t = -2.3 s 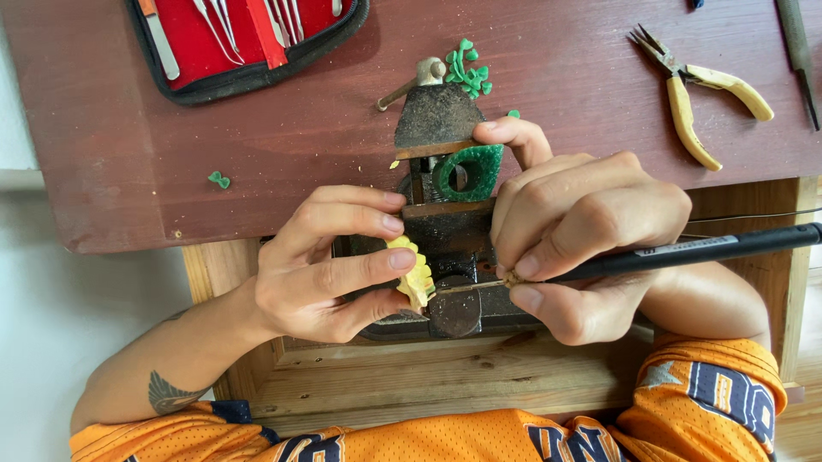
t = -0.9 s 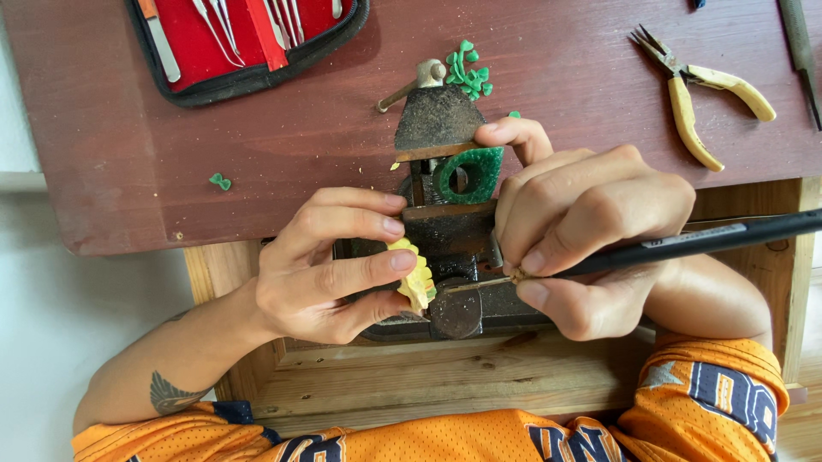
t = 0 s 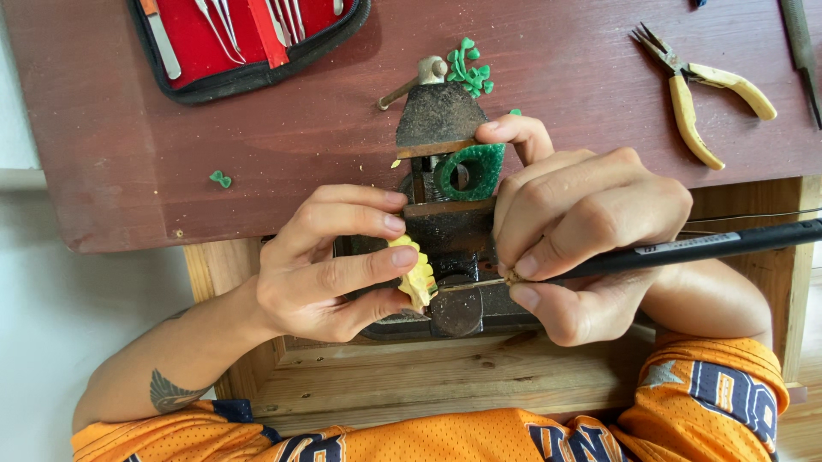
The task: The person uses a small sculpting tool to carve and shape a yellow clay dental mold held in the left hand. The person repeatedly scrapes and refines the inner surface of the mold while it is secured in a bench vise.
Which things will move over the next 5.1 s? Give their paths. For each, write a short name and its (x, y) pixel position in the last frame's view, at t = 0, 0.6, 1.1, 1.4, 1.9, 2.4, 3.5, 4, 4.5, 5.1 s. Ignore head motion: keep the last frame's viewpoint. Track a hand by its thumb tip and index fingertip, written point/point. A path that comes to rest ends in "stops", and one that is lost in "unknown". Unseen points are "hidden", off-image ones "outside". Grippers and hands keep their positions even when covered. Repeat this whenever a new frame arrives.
black pen-shaped sculpting tool: (649, 255) (650, 246) (648, 250) (649, 248) (648, 252) (648, 241) stops
left hand: (411, 301)/(406, 255) (415, 315)/(405, 252) (416, 315)/(406, 254) (418, 316)/(404, 254) (416, 316)/(406, 255) (419, 316)/(407, 253) (415, 314)/(407, 256) stops
right hand: (509, 285)/(539, 277) (521, 287)/(548, 276) (516, 290)/(544, 279) (515, 285)/(542, 280) (513, 286)/(543, 283) (520, 274)/(546, 265) (512, 261)/(546, 260) (510, 265)/(539, 263) (508, 261)/(543, 261) (516, 268)/(544, 264)

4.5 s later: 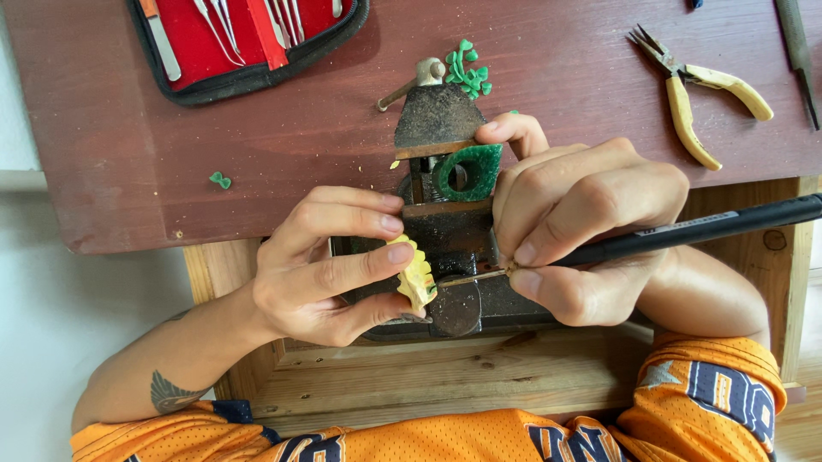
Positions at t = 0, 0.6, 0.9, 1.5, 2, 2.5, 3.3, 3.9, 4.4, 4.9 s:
black pen-shaped sculpting tool: (645, 240) (647, 238) (655, 229) (684, 114) (670, 116) stops
right hand: (506, 260)/(541, 261) (514, 268)/(542, 264) (526, 269)/(551, 258) (622, 146)/(644, 108) (609, 143)/(630, 107) (603, 144)/(630, 106) (605, 142)/(630, 107) (605, 143)/(632, 108) (605, 143)/(632, 108) (617, 139)/(633, 106)

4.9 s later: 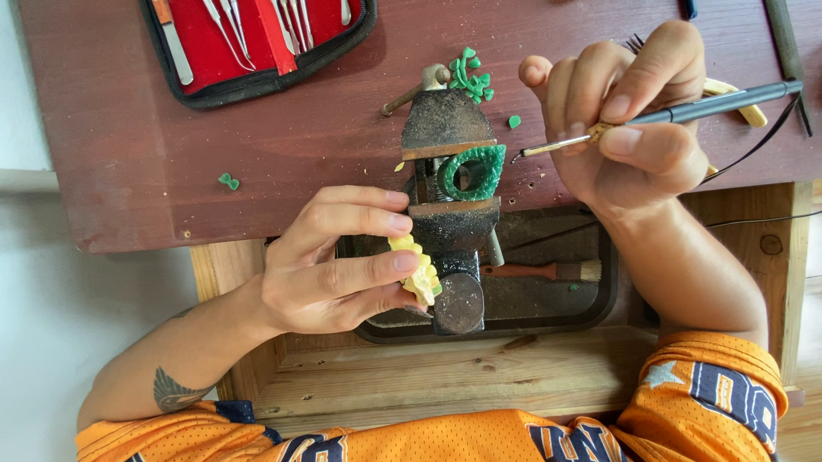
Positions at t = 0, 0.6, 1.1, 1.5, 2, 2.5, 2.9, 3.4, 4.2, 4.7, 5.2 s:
black pen-shaped sculpting tool: (664, 117) (646, 252) (640, 253) (640, 250) (640, 243) (640, 244) (640, 243) (641, 242) stops
right hand: (614, 141)/(629, 110) (527, 275)/(548, 272) (513, 273)/(539, 270) (517, 273)/(543, 269) (521, 270)/(543, 264) (513, 266)/(539, 267) (517, 264)/(550, 263) (518, 264)/(545, 265) stops

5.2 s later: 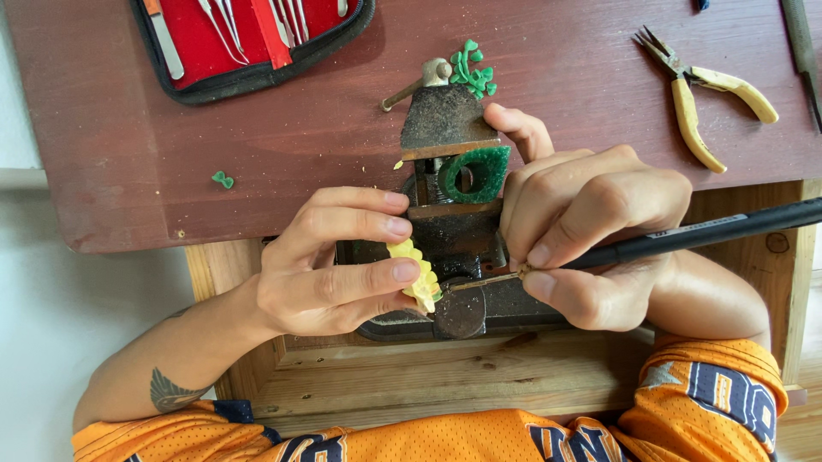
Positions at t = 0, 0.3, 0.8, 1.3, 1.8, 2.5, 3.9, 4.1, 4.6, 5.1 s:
black pen-shaped sculpting tool: (650, 243) (651, 242) (652, 241) (662, 224) (678, 123) (675, 115) stops
left hand: (417, 297)/(409, 269) (418, 296)/(410, 267) (418, 296)/(410, 267) (418, 301)/(408, 266) (418, 305)/(400, 252) stops
right hand: (523, 270)/(549, 266) (525, 266)/(555, 263) (533, 268)/(552, 261) (547, 260)/(566, 243) (616, 147)/(640, 111) (616, 139)/(641, 103) stops

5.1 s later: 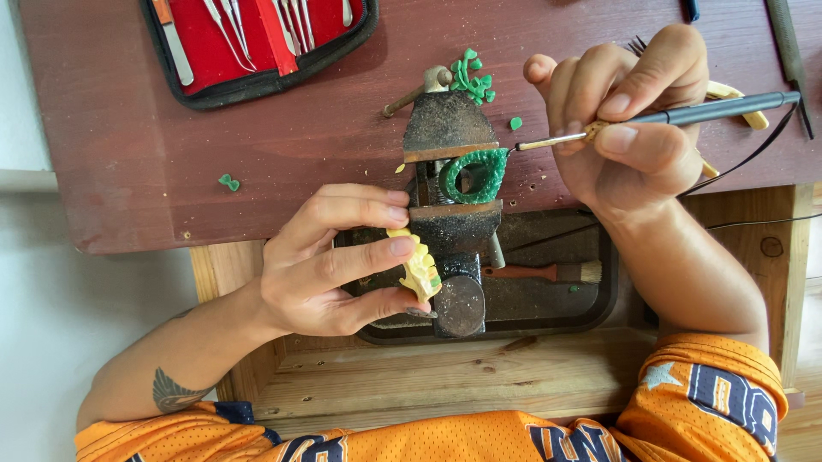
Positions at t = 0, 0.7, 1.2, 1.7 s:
black pen-shaped sculpting tool: (660, 118) (663, 249) (652, 253) (646, 252)
left hand: (421, 304)/(405, 249) (423, 319)/(407, 253) (427, 328)/(408, 250) (428, 329)/(407, 248)
right hand: (606, 141)/(630, 108) (560, 275)/(580, 264) (530, 282)/(555, 269) (522, 279)/(545, 270)

